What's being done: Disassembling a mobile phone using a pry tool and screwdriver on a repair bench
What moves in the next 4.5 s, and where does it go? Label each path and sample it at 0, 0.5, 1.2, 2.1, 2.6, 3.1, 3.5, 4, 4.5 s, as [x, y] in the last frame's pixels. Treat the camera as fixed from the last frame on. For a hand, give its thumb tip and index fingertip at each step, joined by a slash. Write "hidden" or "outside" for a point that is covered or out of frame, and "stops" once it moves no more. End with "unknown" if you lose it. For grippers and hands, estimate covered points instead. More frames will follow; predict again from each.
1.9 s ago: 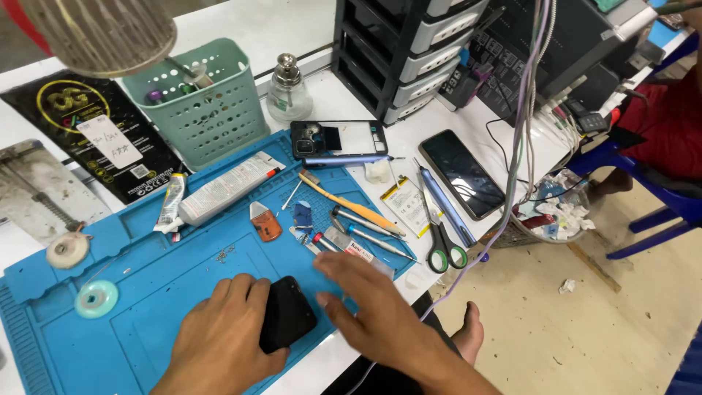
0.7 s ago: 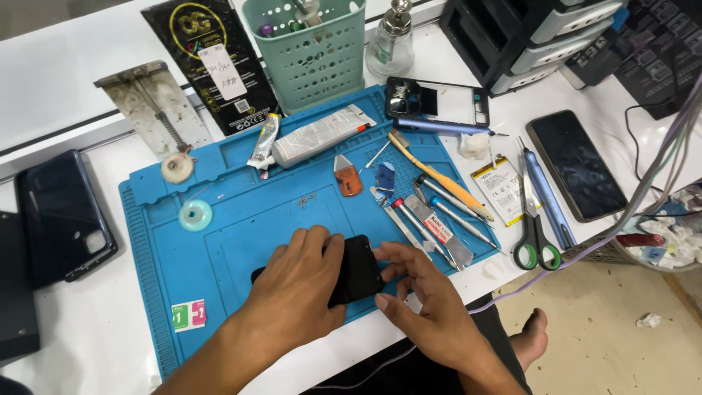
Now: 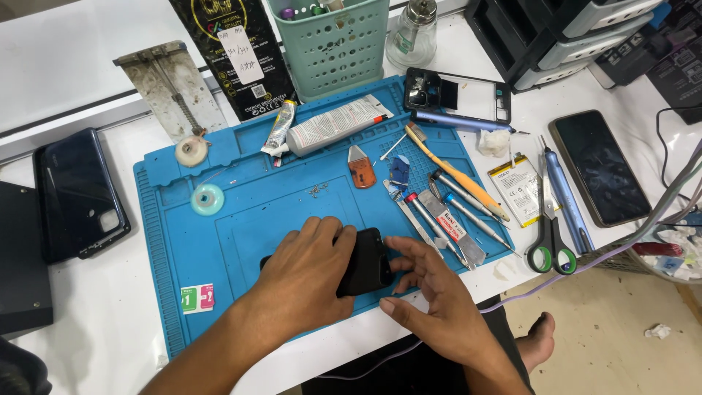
black phone display panel: [351, 264] [352, 264] [346, 269] [290, 286] [258, 289] [236, 298] [236, 296] [250, 286] [249, 283]
phone body with exposed battery: hidden hidden hidden [335, 267] [310, 277] stops
left hand: [349, 290]/[353, 235] [352, 293]/[354, 235] [346, 303]/[348, 223] [307, 323]/[301, 233] [275, 328]/[274, 236] [274, 336]/[251, 241] [269, 344]/[242, 243] [266, 342]/[243, 239] [265, 340]/[242, 236]
right hand: [383, 302]/[391, 241] [384, 304]/[390, 241] [390, 313]/[394, 242] [401, 293]/[394, 245] [385, 272]/[365, 249] [318, 242]/[304, 220] [287, 255]/[284, 219] [338, 240]/[325, 218] [342, 241]/[329, 218]

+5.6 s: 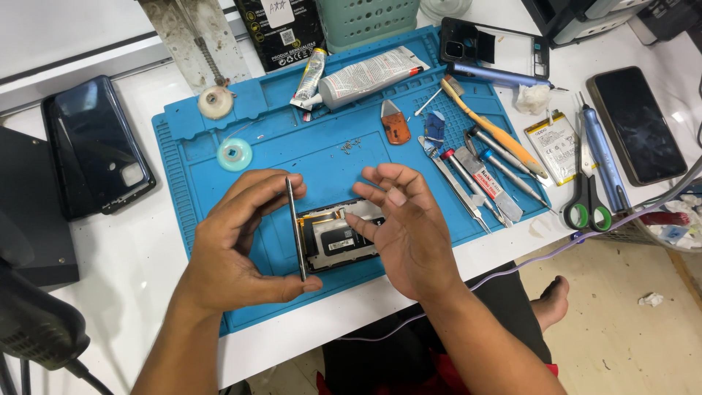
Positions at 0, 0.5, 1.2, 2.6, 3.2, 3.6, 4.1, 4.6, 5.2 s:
black phone display panel: [296, 230] [299, 232] [245, 226] [280, 207] [291, 208] [288, 211] [291, 212] stops
left hand: [316, 288]/[289, 180] [317, 290]/[290, 182] [250, 275]/[252, 167] [252, 207]/[310, 168] [261, 196]/[309, 161] [260, 205]/[313, 167] [264, 214]/[321, 178] stops
right hand: [392, 193]/[382, 175] [393, 198]/[389, 177] [401, 209]/[397, 193] [340, 251]/[322, 254] [357, 242]/[335, 236] [361, 261]/[339, 244] [359, 270]/[335, 253] [361, 267]/[342, 247] [361, 267]/[338, 251]

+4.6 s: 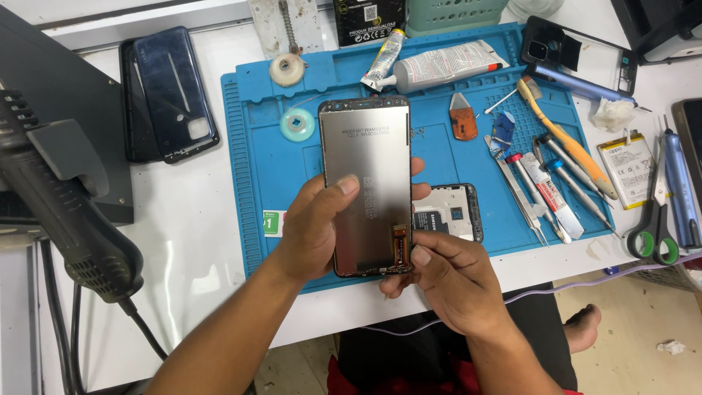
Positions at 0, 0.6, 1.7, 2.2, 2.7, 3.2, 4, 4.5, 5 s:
black phone display panel: [366, 187] [368, 188] [382, 184] [403, 212] [373, 234] [409, 272] [420, 285] [424, 294] [424, 292]
left hand: [355, 180]/[401, 153] [356, 182]/[401, 156] [385, 235]/[401, 151] [408, 231]/[389, 166] [382, 245]/[416, 202] [406, 278]/[442, 254] [411, 300]/[404, 302] [418, 315]/[407, 313] [420, 311]/[423, 315]
right hand: [422, 254]/[406, 231] [421, 254]/[398, 235] [435, 250]/[430, 203] [436, 274]/[433, 236] [506, 265]/[498, 219] [495, 255]/[476, 243] [495, 290]/[490, 270] [505, 305]/[486, 283] [504, 308]/[486, 286]

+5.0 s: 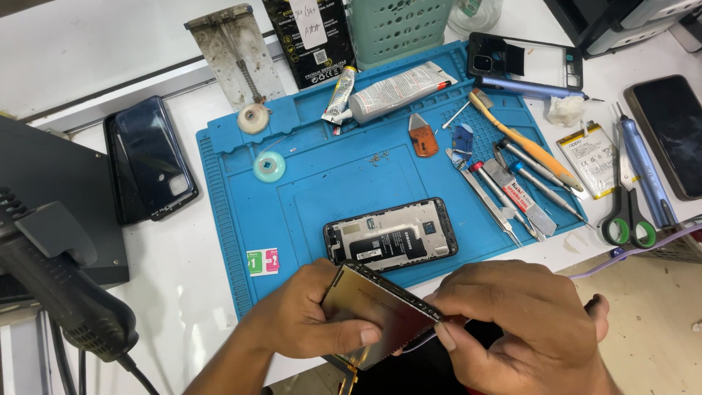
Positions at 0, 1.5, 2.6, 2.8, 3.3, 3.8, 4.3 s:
black phone display panel: [377, 315] [379, 316] [171, 142] [200, 133] [243, 128] [265, 145] [268, 147]
left hand: [376, 333]/[387, 335] [381, 332]/[384, 338] [179, 153]/[186, 164] [206, 146]/[191, 125] [253, 151]/[224, 113] [289, 138]/[246, 117] [294, 144]/[249, 118]
right hand: [440, 322]/[430, 302] [438, 326]/[427, 305] [504, 297]/[495, 275] [507, 302]/[496, 278] [514, 300]/[500, 278] [510, 299]/[493, 285] [508, 299]/[490, 285]

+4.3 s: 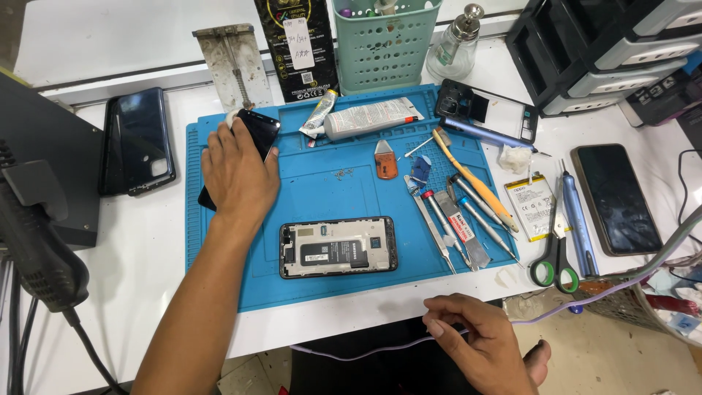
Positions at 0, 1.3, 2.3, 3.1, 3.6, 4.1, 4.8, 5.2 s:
black phone display panel: [248, 147] [225, 144] [225, 145] [226, 145] [226, 145] [225, 145] [220, 153] [220, 153]
left hand: [272, 149]/[235, 119] [257, 149]/[206, 122] [252, 143]/[203, 123] [253, 142]/[205, 123] [252, 141]/[207, 125] [256, 142]/[204, 124] [357, 288]/[360, 214] [357, 284]/[357, 217]
right hand: [432, 316]/[422, 304] [428, 319]/[419, 306] [423, 324]/[413, 309] [418, 328]/[410, 310] [416, 330]/[409, 311] [416, 331]/[410, 313] [458, 289]/[453, 281] [445, 257]/[449, 252]

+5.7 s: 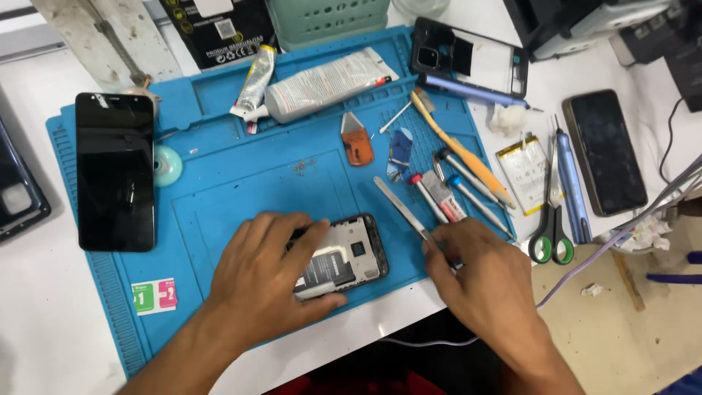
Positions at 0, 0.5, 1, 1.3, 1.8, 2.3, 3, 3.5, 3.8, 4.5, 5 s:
slim metal pry tool: [417, 224] [508, 259] [447, 324] [441, 326] [437, 326] [446, 318] [433, 319] [461, 311] [453, 312] [456, 310] [439, 302]
left hand: [346, 298]/[325, 224] [348, 293]/[316, 223] [349, 295]/[316, 223] [349, 295]/[315, 226] [347, 297]/[317, 228] [348, 297]/[316, 232] stops
right hand: [432, 249]/[433, 243] [455, 289]/[495, 272] [397, 282]/[409, 286] [395, 279]/[409, 292] [394, 276]/[406, 291] [400, 273]/[415, 285] [388, 270]/[399, 285] [403, 268]/[416, 276] [396, 268]/[409, 280] [399, 268]/[415, 282] [386, 262]/[397, 271]

